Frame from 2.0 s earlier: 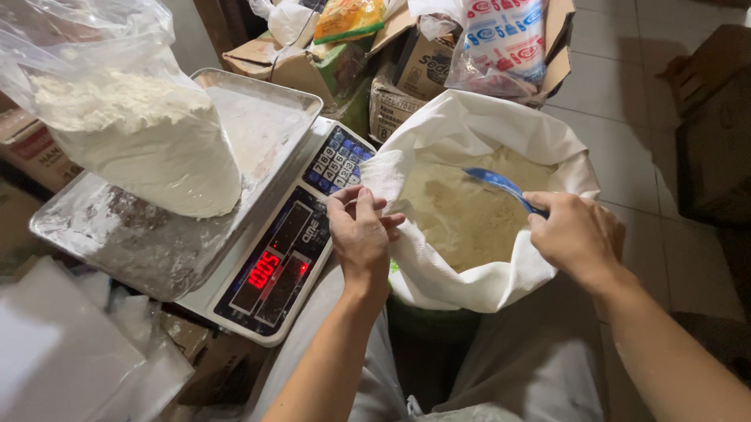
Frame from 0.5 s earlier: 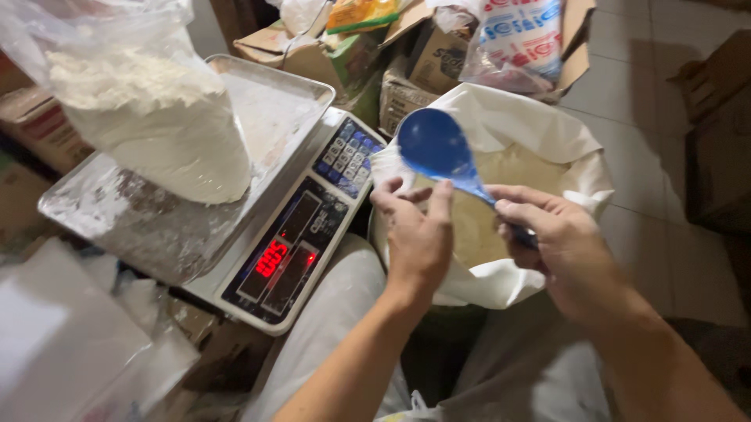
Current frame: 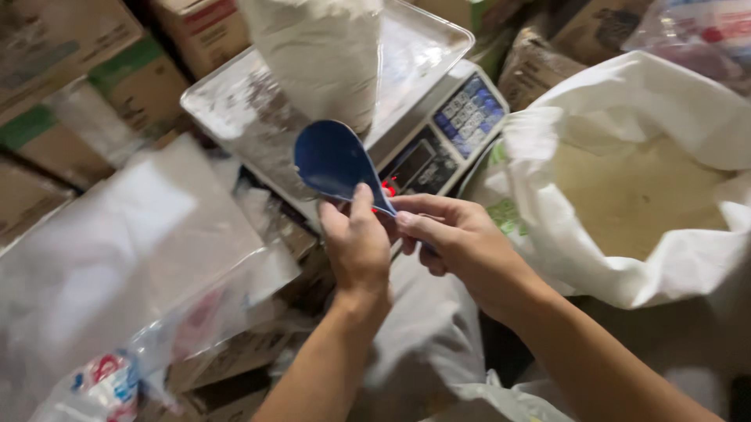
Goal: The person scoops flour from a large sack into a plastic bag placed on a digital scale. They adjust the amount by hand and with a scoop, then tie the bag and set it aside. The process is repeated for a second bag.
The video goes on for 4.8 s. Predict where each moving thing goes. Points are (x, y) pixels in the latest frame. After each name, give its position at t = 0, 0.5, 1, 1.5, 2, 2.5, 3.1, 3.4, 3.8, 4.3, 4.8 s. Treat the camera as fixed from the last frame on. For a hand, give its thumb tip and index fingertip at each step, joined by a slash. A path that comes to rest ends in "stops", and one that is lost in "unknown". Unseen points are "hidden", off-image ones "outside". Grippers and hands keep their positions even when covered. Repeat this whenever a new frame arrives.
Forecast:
blue plastic scoop: (354, 182) (172, 211) (129, 215) (77, 207) (103, 173) stops
clear plastic bag of flour: (319, 53) (319, 53) (319, 53) (319, 53) (319, 53) (319, 53) (325, 2) (322, 2) outside (313, 4) (320, 31)
left hand: (359, 186)/(358, 187) (207, 212)/(177, 207) (177, 219)/(87, 223) (195, 169)/(101, 154) (314, 41)/(258, 11) outside outside outside outside outside outside
right hand: (407, 218)/(385, 211) (232, 223)/(224, 213) (197, 261)/(182, 225) (238, 233)/(222, 183) (381, 67)/(387, 55) outside outside outside outside outside outside

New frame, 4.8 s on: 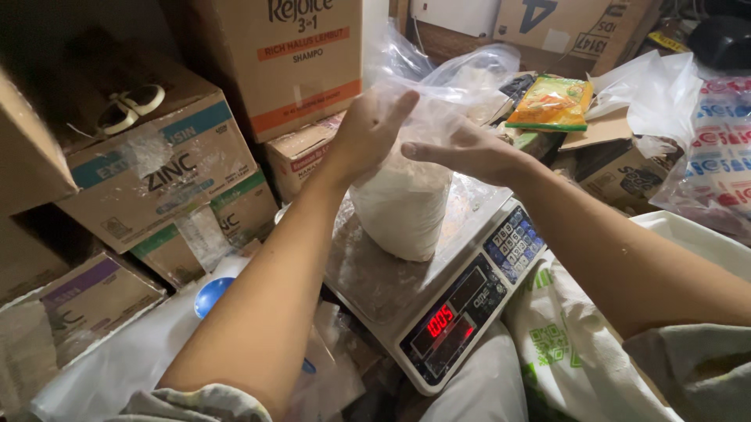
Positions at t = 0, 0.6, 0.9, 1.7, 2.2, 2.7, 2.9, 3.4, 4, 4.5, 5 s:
clear plastic bag of flour: (402, 191) (403, 187) (406, 197) (432, 198) (424, 210) (428, 215) (437, 217) (437, 214) (433, 216) stops
left hand: (416, 94)/(412, 105) (435, 92)/(403, 74) (444, 154)/(428, 133) (459, 115)/(457, 147) (452, 147)/(460, 133) (476, 148)/(468, 141) (477, 154)/(464, 156) (496, 143)/(476, 141) (475, 135)/(466, 160) (478, 142)/(470, 162) (440, 182)/(449, 159)
right hand: (409, 149)/(407, 120) (420, 93)/(403, 99) (397, 56)/(398, 72) (506, 0)/(522, 16) (462, 138)/(391, 118) (518, 8)/(531, 73) (492, 86)/(537, 113) (529, 71)/(522, 91) (528, 90)/(528, 53) (491, 155)/(485, 133) (487, 173)/(506, 171)

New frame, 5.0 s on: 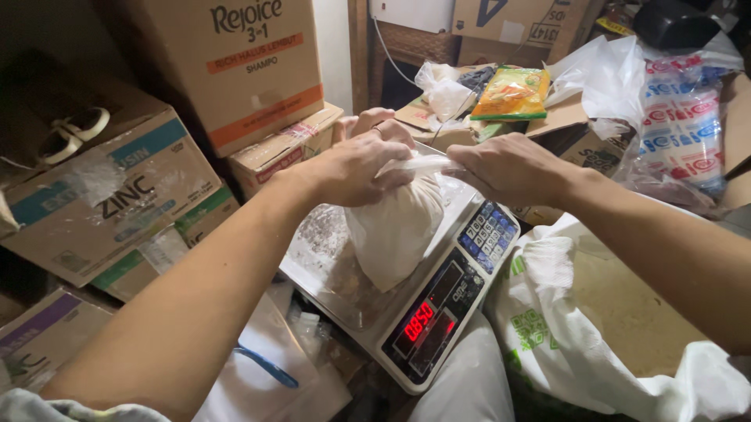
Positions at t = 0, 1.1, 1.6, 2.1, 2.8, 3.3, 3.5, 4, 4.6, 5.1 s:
clear plastic bag of flour: (394, 223) (400, 225) (545, 186) (420, 185) (418, 214) (419, 229) (414, 229) (405, 246) (393, 252) (408, 244)
left hand: (403, 187)/(410, 161) (424, 186)/(422, 175) (448, 77)/(448, 109) (430, 98)/(439, 100) (424, 150)/(428, 137) (413, 159)/(411, 144) (393, 161)/(395, 141) (387, 178)/(398, 156) (363, 174)/(333, 148) (381, 171)/(350, 147)
right hand: (448, 173)/(467, 169) (463, 167)/(441, 177) (505, 182)/(475, 177) (425, 126)/(426, 148) (443, 125)/(439, 151) (402, 125)/(403, 141) (408, 149)/(397, 146) (396, 170)/(397, 156) (391, 165)/(429, 140) (413, 183)/(429, 151)

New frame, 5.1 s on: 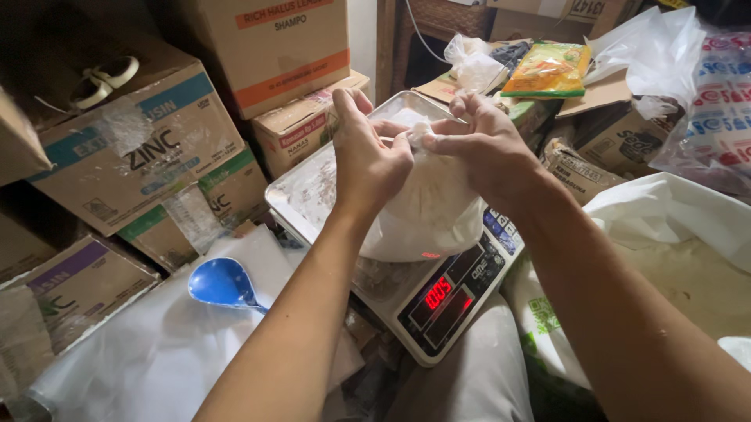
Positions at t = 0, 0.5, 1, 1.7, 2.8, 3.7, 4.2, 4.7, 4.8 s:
clear plastic bag of flour: (422, 205) (423, 204) (417, 199) (414, 203) (391, 178) (392, 180) (386, 186) (391, 208) (395, 210)
left hand: (398, 130)/(369, 104) (427, 138)/(409, 128) (404, 122)/(404, 130) (393, 96)/(390, 109) (400, 80)/(413, 87) (398, 103)/(399, 107) (395, 81)/(399, 97) (400, 87)/(407, 110) (404, 89)/(413, 102)
right hand: (431, 142)/(448, 111) (444, 138)/(453, 95) (424, 141)/(411, 118) (401, 130)/(427, 122) (393, 64)/(400, 77) (400, 68)/(403, 95) (384, 91)/(392, 91) (391, 103)/(402, 102) (393, 104)/(403, 100)

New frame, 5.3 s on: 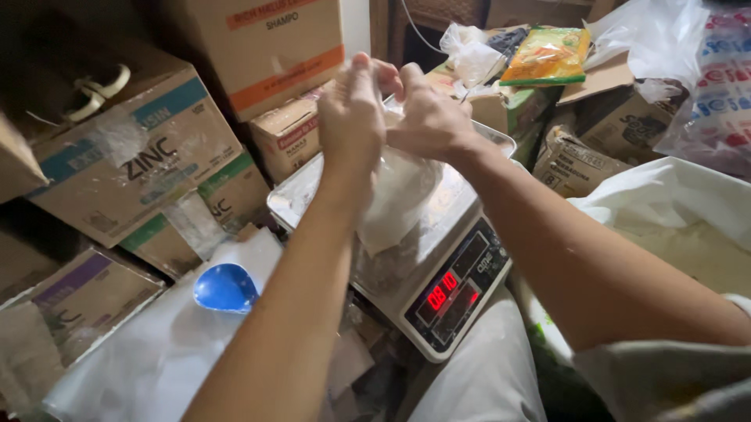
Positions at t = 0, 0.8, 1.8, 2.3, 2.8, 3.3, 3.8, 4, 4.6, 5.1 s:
clear plastic bag of flour: (397, 188) (388, 179) (569, 171) outside outside outside outside outside outside hidden
left hand: (364, 62)/(392, 76) (360, 210)/(383, 197) (486, 157)/(552, 127) outside outside outside outside outside outside outside
right hand: (377, 127)/(402, 88) (374, 104)/(405, 113) (635, 89)/(652, 150) outside outside outside outside outside outside outside

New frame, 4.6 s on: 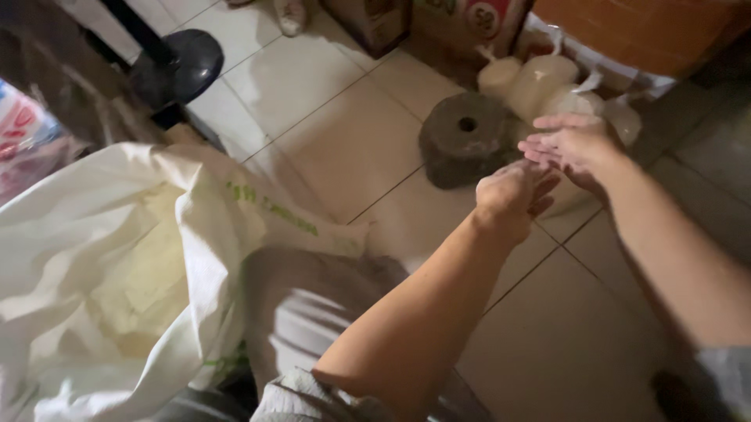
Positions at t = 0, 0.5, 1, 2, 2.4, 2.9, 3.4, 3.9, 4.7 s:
large white flour sack: (123, 275) (123, 275) (123, 275) (177, 260) (167, 272) (162, 284) (144, 291) (191, 261) (191, 259)
left hand: (541, 163)/(546, 156) (375, 160)/(401, 185) (106, 265)/(71, 246) (30, 342)/(83, 341) (9, 372)/(27, 342) (17, 411)/(38, 367) (41, 336)/outside (83, 237)/(78, 229) (53, 267)/(52, 263)
right hand: (548, 132)/(539, 124) (398, 135)/(406, 164) (126, 218)/(134, 193) (235, 217)/(213, 224) (265, 230)/(227, 232) (298, 204)/(270, 204) (221, 185)/(215, 134) (220, 176)/(197, 133) (209, 154)/(220, 117)

